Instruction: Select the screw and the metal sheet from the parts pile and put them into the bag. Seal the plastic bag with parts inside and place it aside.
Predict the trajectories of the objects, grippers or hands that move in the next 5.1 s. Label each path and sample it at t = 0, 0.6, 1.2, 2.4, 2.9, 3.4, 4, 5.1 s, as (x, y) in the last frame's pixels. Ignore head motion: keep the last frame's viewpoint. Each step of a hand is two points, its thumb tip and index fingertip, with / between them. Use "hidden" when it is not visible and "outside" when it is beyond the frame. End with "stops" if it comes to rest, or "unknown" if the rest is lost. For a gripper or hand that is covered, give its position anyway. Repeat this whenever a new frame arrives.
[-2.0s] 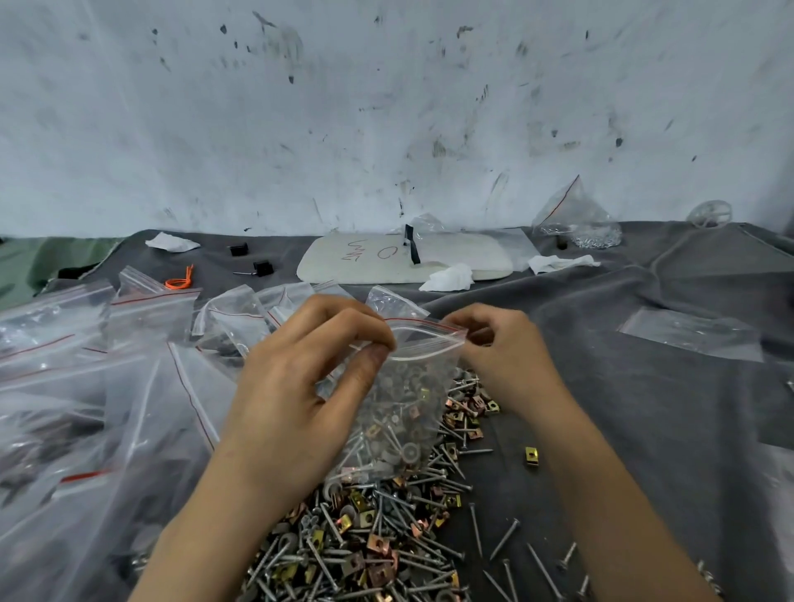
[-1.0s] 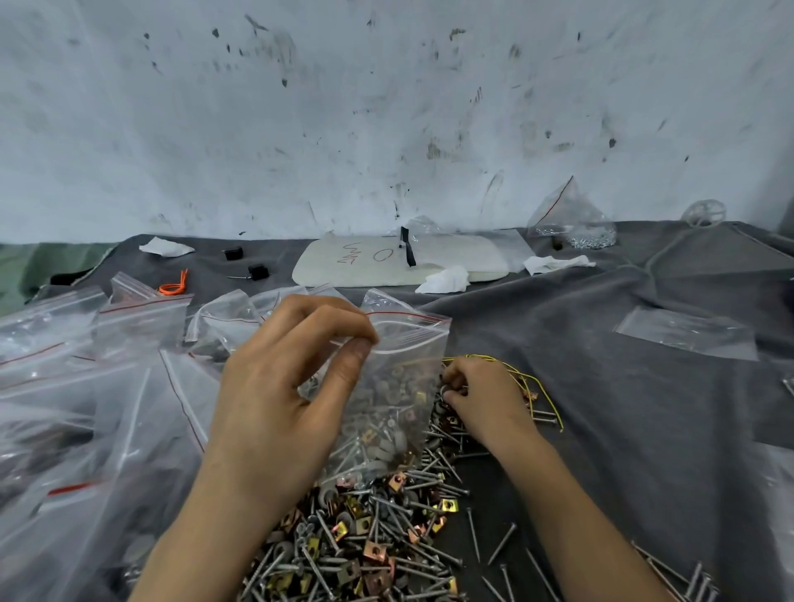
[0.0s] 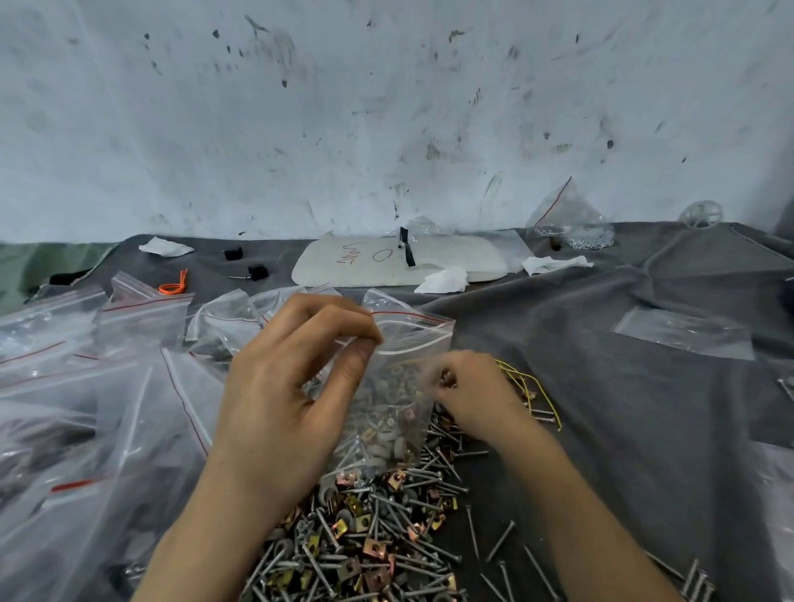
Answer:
clear zip bag with red seal line: (391, 392) (387, 396) (388, 400) (391, 413) (398, 423) (400, 421) (398, 423) (390, 418)
left hand: (366, 334)/(384, 337) (368, 335)/(384, 341) (369, 335)/(386, 340) (380, 357)/(377, 291) (400, 370)/(410, 305) (391, 374)/(401, 328) (388, 383)/(379, 387) (377, 361)/(365, 376)
right hand: (429, 386)/(416, 387) (441, 284)/(445, 270) (429, 359)/(432, 351) (414, 365)/(419, 359) (393, 374)/(391, 371) (402, 379)/(430, 378) (402, 382)/(408, 378) (406, 370)/(407, 370)

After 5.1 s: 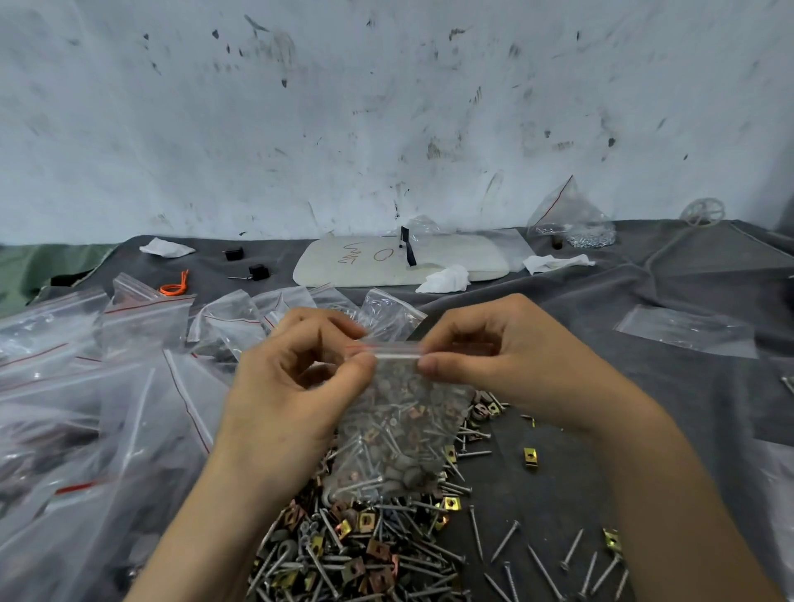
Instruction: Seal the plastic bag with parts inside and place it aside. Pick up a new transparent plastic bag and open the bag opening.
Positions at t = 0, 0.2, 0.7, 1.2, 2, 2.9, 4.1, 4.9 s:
clear zip bag with red seal line: (395, 420) (399, 418) (408, 409) (292, 367) (251, 372) (243, 384) stops
clear zip bag with red seal line: (687, 331) (687, 331) (687, 331) (687, 331) (616, 282) (501, 393) (471, 447) (499, 440)
left hand: (380, 362)/(368, 377) (399, 354)/(383, 363) (408, 352)/(377, 369) (276, 313)/(265, 291) (369, 396)/(360, 357) (490, 416)/(456, 429) (420, 373)/(403, 403) (432, 403)/(444, 386)
right hand: (409, 371)/(411, 371) (427, 370)/(434, 379) (448, 351)/(465, 365) (599, 297)/(596, 304) (639, 278)/(628, 289) (442, 365)/(452, 297) (539, 327)/(536, 323) (547, 386)/(542, 386)

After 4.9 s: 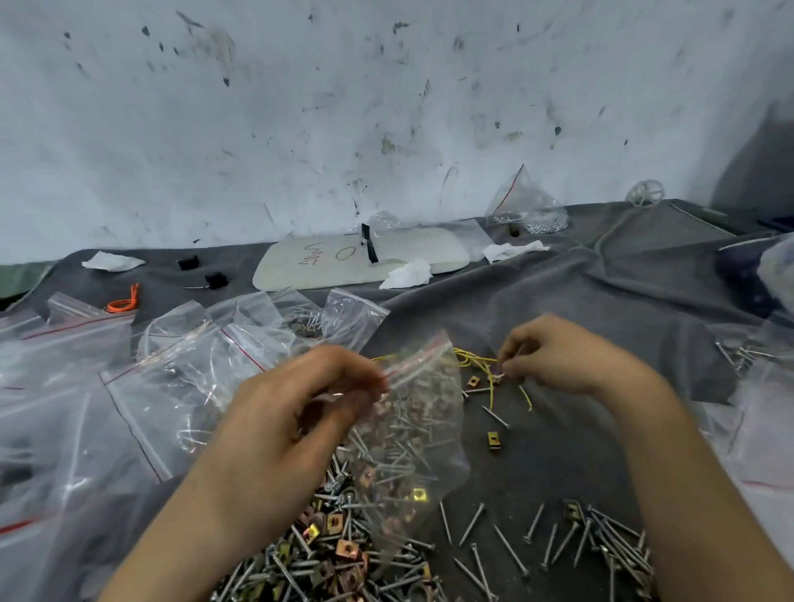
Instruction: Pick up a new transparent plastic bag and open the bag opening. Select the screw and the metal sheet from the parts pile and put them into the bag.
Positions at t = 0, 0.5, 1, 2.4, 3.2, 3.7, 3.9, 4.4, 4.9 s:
clear zip bag with red seal line: (409, 434) (443, 434) (399, 388) (400, 392) (420, 404) (402, 383) (384, 380) (332, 375) (392, 401)
long silver screw: (496, 376) (440, 391) hidden hidden hidden hidden hidden hidden hidden
long silver screw: hidden hidden hidden hidden hidden hidden hidden (439, 359) (387, 335)
left hand: (382, 400)/(392, 382) (421, 415)/(434, 428) (363, 364)/(382, 360) (353, 359)/(374, 357) (376, 370)/(391, 375) (354, 352)/(374, 347) (329, 344)/(351, 338) (315, 340)/(327, 340) (376, 376)/(395, 377)
right hand: (505, 370)/(499, 371) (428, 362)/(424, 353) (492, 426)/(491, 411) (433, 452)/(430, 437) (407, 312)/(399, 295) (449, 348)/(454, 357) (451, 413)/(449, 410) (447, 361)/(445, 356) (391, 318)/(396, 329)

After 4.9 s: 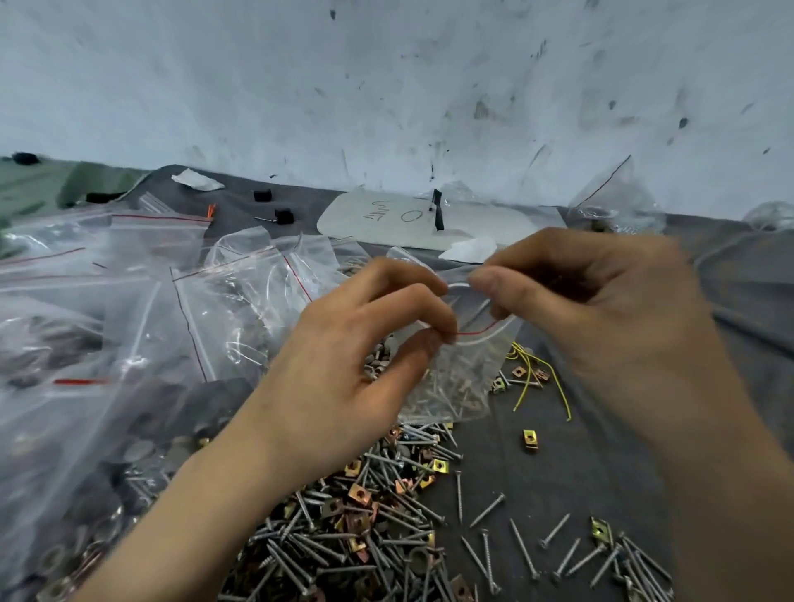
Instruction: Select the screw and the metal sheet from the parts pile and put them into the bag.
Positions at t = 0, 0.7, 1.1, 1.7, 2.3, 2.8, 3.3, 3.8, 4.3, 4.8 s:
clear zip bag with red seal line: (453, 354) (406, 341) (388, 340) (364, 340) (355, 345) (353, 342) (355, 339) (371, 332) (448, 369) (412, 338)
long silver screw: hidden hidden hidden (479, 331) (391, 415) (393, 408) (393, 407) (409, 349) hidden hidden
left hand: (431, 332)/(450, 337) (380, 292)/(401, 291) (347, 287)/(367, 287) (316, 290)/(331, 291) (301, 297)/(318, 294) (302, 296)/(319, 294) (304, 296)/(320, 294) (323, 290)/(335, 292) (430, 318)/(441, 328) (380, 285)/(400, 284)
right hand: (470, 267)/(471, 281) (450, 406)/(448, 394) (439, 405)/(441, 401) (468, 334)/(475, 326) (397, 397)/(407, 383) (391, 393)/(403, 381) (395, 392)/(405, 380) (411, 352)/(418, 341) (450, 301)/(447, 281) (458, 406)/(463, 404)

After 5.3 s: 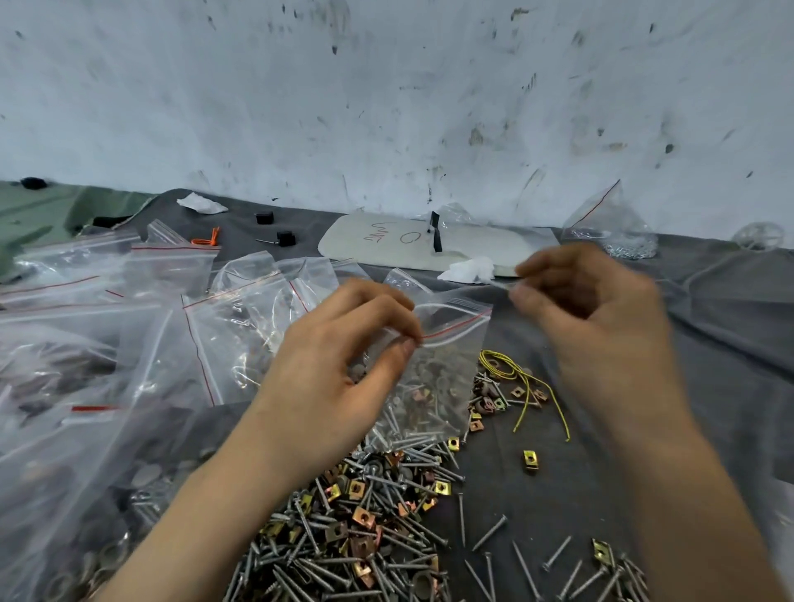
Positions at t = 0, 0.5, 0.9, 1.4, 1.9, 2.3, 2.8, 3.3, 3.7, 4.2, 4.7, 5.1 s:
clear zip bag with red seal line: (432, 370) (428, 362) (408, 354) (428, 366) (430, 367) (418, 360) (420, 359) (422, 362) (426, 367) (428, 365) (412, 368) (437, 386)
left hand: (414, 337)/(422, 342) (404, 324)/(416, 331) (383, 307)/(394, 314) (407, 332)/(418, 341) (410, 332)/(421, 340) (393, 318)/(406, 326) (394, 320)/(407, 328) (398, 324)/(409, 332) (403, 328)/(414, 336) (404, 325)/(416, 332) (386, 314)/(401, 318) (414, 335)/(428, 341)
right hand: (502, 289)/(514, 277) (498, 288)/(502, 269) (461, 394)/(455, 382) (471, 299)/(478, 282) (487, 296)/(473, 276) (467, 387)/(457, 378) (472, 398)/(475, 390) (465, 391)/(460, 378) (473, 328)/(469, 330) (498, 302)/(489, 293) (488, 393)/(480, 388) (455, 299)/(458, 286)

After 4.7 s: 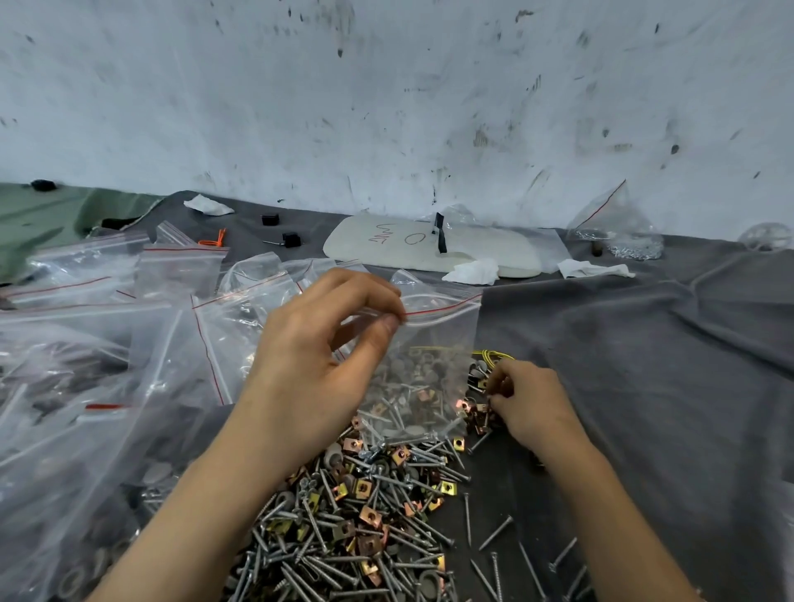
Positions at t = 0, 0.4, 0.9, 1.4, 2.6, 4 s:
clear zip bag with red seal line: (419, 367) (445, 386) (427, 366) (459, 387) (419, 363) (425, 365)
left hand: (394, 314)/(409, 318) (422, 334)/(435, 341) (403, 315)/(417, 322) (431, 342)/(444, 351) (392, 308)/(408, 315) (398, 317)/(412, 327)
right hand: (493, 393)/(486, 388) (462, 299)/(466, 286) (509, 394)/(505, 386) (485, 279)/(510, 266) (443, 390)/(452, 392) (452, 392)/(460, 378)

